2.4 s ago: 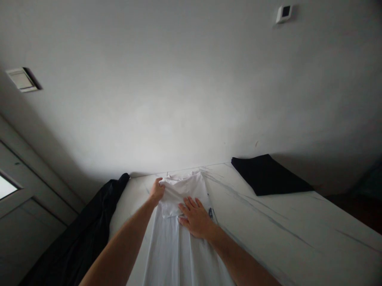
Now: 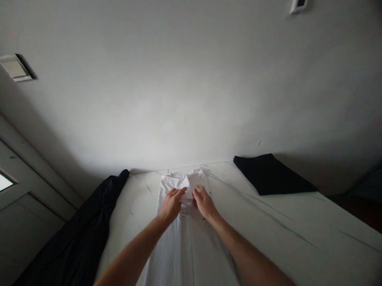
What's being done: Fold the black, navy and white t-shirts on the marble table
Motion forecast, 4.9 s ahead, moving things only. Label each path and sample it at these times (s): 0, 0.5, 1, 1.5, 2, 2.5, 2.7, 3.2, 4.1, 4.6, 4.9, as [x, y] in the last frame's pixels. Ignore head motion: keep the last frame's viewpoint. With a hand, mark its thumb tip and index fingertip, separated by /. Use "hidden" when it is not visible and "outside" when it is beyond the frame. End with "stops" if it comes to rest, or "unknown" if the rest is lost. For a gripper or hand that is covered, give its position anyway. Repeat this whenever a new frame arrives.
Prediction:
white t-shirt with blue print: [187, 238] [186, 240] [187, 239] [186, 230] stops
left hand: [177, 203]/[188, 189] [174, 200]/[176, 193] [170, 201]/[174, 192] [166, 200]/[170, 195] [165, 200]/[167, 196] [162, 201]/[165, 200] [164, 202]/[169, 194] [166, 188]/[163, 187] [170, 199]/[171, 197] [172, 202]/[175, 192] [173, 193]/[172, 186]
right hand: [192, 191]/[193, 186] [191, 193]/[190, 186] [189, 197]/[188, 196] [194, 176]/[190, 177] [189, 176]/[186, 177] [187, 177]/[186, 178] [186, 180]/[183, 180] [175, 178]/[177, 182] [179, 180]/[178, 180] [180, 174]/[175, 172] [181, 184]/[178, 181]

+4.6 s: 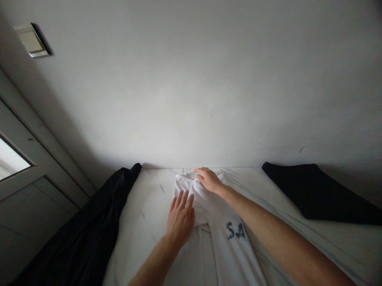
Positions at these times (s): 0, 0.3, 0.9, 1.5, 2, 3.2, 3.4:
white t-shirt with blue print: [208, 245] [206, 245] [203, 242] [201, 241] [200, 242] [203, 248] [200, 245]
left hand: [189, 210]/[193, 197] [190, 199]/[189, 189] [196, 184]/[193, 182] [186, 189]/[188, 181] [195, 195]/[193, 185] [187, 190]/[186, 191] [189, 185]/[190, 185]
right hand: [198, 176]/[192, 173] [200, 188]/[195, 183] [210, 182]/[206, 178] [210, 183]/[206, 180] [206, 187]/[204, 182] [207, 190]/[207, 181] [207, 190]/[206, 181]

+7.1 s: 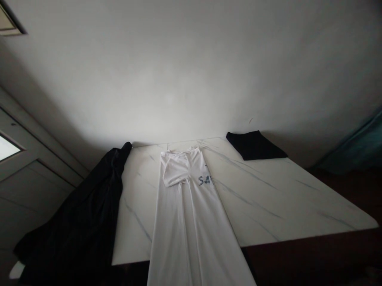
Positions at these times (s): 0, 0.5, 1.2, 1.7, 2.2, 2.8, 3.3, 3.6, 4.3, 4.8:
white t-shirt with blue print: [188, 218] [186, 201] [184, 180] [184, 183] [184, 180] [182, 179] [181, 183] [180, 184] [183, 176] [184, 176]

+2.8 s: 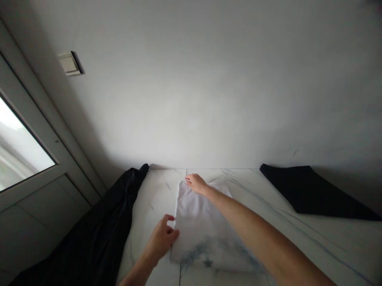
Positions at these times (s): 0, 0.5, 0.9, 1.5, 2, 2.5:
white t-shirt with blue print: [204, 225] [203, 230] [202, 232] [207, 223] [207, 223] [210, 234]
left hand: [180, 230]/[175, 222] [176, 252]/[173, 244] [172, 257]/[171, 247] [174, 256]/[170, 249] [174, 251]/[169, 244] [174, 266]/[170, 261]
right hand: [186, 182]/[185, 180] [179, 183]/[179, 185] [179, 184]/[179, 184] [266, 262]/[266, 267] [251, 256]/[258, 270] [257, 270]/outside

